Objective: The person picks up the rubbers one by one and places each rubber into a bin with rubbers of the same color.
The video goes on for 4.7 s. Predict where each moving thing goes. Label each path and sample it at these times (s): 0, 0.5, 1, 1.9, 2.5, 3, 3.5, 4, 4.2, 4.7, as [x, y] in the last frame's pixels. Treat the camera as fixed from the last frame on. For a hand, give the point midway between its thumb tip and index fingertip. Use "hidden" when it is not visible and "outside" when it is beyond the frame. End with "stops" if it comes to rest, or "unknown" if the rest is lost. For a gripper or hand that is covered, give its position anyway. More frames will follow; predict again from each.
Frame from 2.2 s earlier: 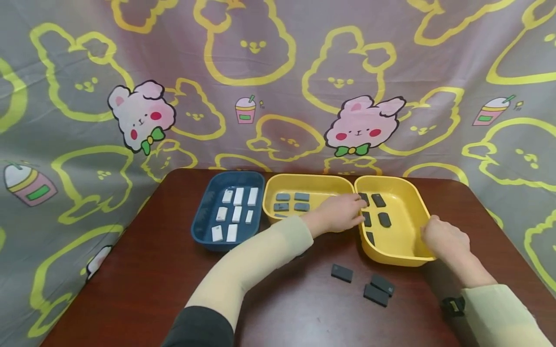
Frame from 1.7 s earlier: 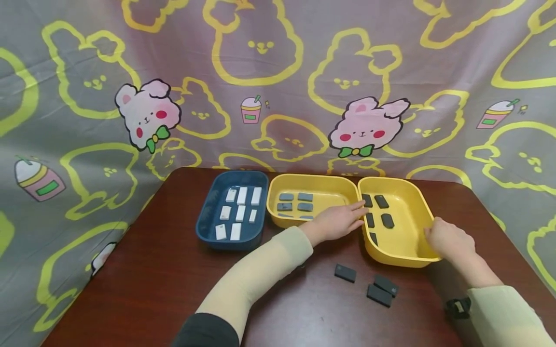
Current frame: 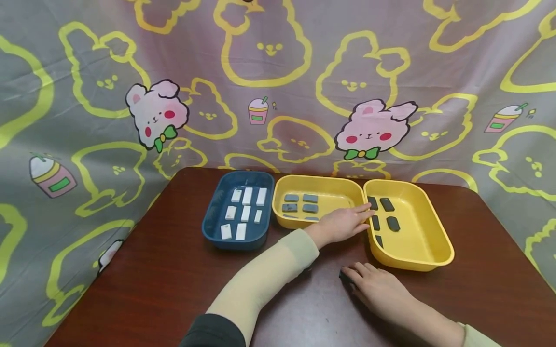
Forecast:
black rectangular rubber: [346, 279] [344, 281] [356, 283] [402, 237] [419, 226] [403, 238] [398, 242] stops
right hand: [347, 280] [347, 283] [366, 287] [403, 243] [415, 230] [401, 244] [396, 245] [411, 243] [407, 264] [390, 291]

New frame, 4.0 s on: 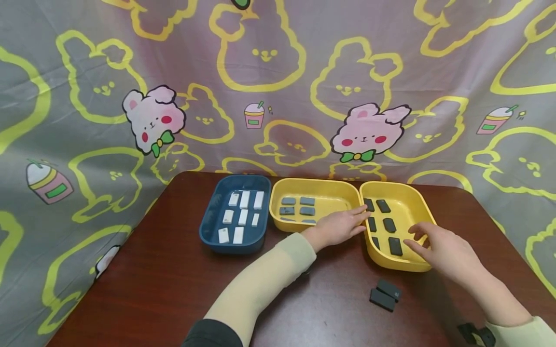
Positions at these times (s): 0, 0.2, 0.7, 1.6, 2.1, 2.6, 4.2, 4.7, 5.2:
black rounded rubber: [388, 289] [388, 289] [388, 291] [386, 289] [396, 287] [406, 246] hidden hidden [399, 208]
right hand: [407, 244] [403, 264] [387, 292] [383, 291] [390, 292] [400, 255] unknown

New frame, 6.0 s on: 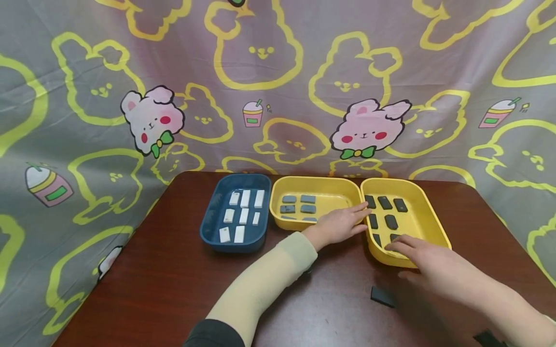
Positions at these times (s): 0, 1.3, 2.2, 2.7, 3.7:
black rectangular rubber: [383, 297] [375, 300] [381, 284] [406, 232] [409, 217]
right hand: [391, 268] [378, 305] [380, 289] [404, 240] [409, 221]

